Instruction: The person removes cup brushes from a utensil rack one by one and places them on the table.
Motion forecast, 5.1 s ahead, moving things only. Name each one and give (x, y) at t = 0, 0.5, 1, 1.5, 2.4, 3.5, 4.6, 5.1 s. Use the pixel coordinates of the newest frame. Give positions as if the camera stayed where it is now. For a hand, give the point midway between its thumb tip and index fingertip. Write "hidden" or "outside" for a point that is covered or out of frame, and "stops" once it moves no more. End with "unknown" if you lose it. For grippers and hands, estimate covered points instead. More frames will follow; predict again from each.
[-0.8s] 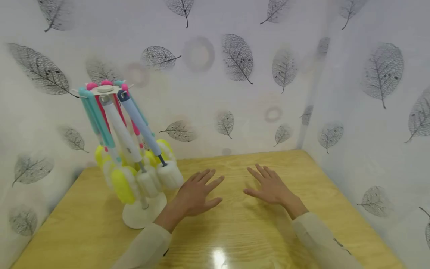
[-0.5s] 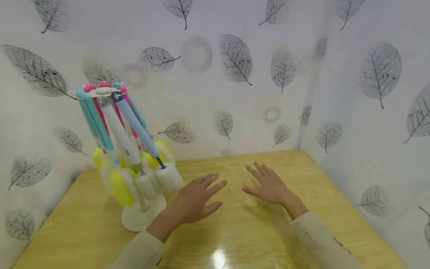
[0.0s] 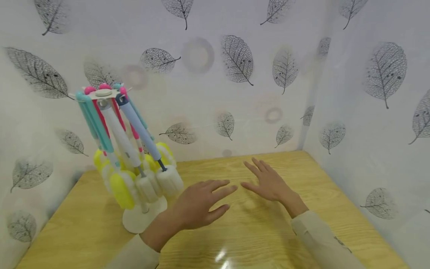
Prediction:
blue-handled brush with white sponge: (153, 151) (153, 151) (153, 151) (153, 151) (153, 151) (154, 152) (250, 153) (242, 169)
left hand: (232, 198) (207, 153) (153, 102) (111, 93) (105, 95) (103, 91) stops
right hand: (244, 173) (239, 165) (228, 156) (222, 158) (168, 153) (159, 164) (246, 159) (240, 171)

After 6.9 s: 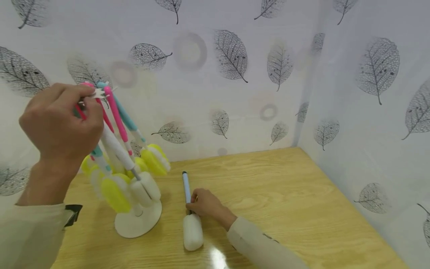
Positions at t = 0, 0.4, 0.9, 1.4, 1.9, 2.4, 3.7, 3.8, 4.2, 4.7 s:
slim pink-handled brush with yellow sponge: (128, 148) (128, 148) (128, 148) (127, 148) (131, 150) (139, 151) (140, 150) (142, 150) (141, 152) (146, 151)
right hand: (189, 206) (190, 192) (160, 153) (122, 138) (124, 142) (131, 142) (131, 142) (132, 142) (131, 146) (137, 141)

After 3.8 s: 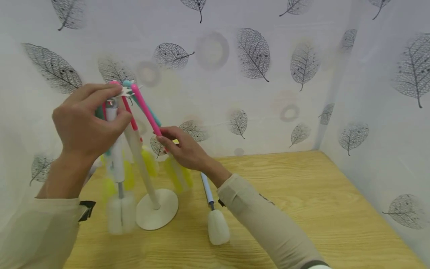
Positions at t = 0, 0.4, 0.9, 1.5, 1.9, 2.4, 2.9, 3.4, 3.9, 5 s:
slim pink-handled brush with yellow sponge: (164, 147) (164, 149) (170, 149) (219, 144) (237, 158) (240, 186) (233, 195) stops
left hand: (119, 94) (120, 92) (120, 91) (119, 91) (117, 89) (117, 88) (116, 88) (114, 88) (113, 89) (103, 89)
right hand: (155, 139) (154, 142) (159, 138) (210, 135) (230, 147) (233, 173) (228, 186) (225, 189) (225, 189) (219, 166)

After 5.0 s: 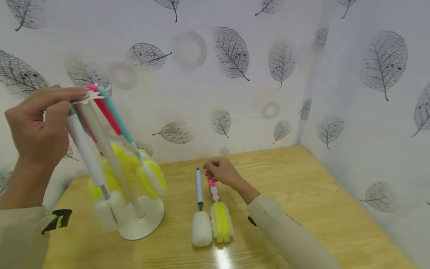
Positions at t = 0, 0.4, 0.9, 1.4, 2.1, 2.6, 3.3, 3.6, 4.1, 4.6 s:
teal-handled brush with yellow sponge: (136, 151) (136, 151) (136, 151) (136, 151) (125, 158) (130, 155) (170, 147) (204, 145) (236, 161) (242, 183)
left hand: (67, 93) (53, 96) (74, 101) (73, 98) (74, 99) (75, 96) stops
right hand: (203, 167) (174, 163) (161, 148) (131, 137) (116, 139) (120, 132) (164, 124) (198, 124) (232, 141) (237, 164)

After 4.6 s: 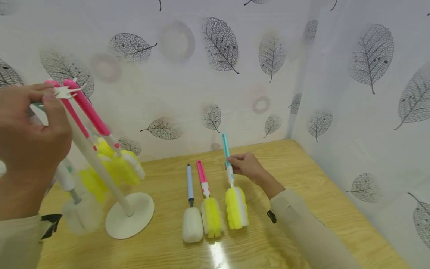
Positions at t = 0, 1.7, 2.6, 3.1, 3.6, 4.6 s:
teal-handled brush with yellow sponge: (231, 179) (225, 194) stops
thick pink-handled brush with yellow sponge: (114, 145) (114, 145) (114, 145) (114, 145) (114, 145) (84, 159)
left hand: (46, 87) (40, 85) (37, 86) (32, 88) (41, 105) (32, 92)
right hand: (227, 160) (222, 177) (226, 165) (202, 155) (157, 146) (92, 147)

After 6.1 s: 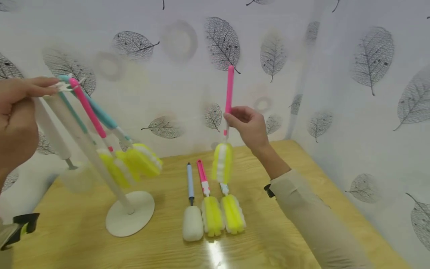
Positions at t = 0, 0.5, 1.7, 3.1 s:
thick pink-handled brush with yellow sponge: (226, 129) (253, 170) (244, 189) (243, 189)
right hand: (226, 115) (248, 156) (240, 177) (116, 154)

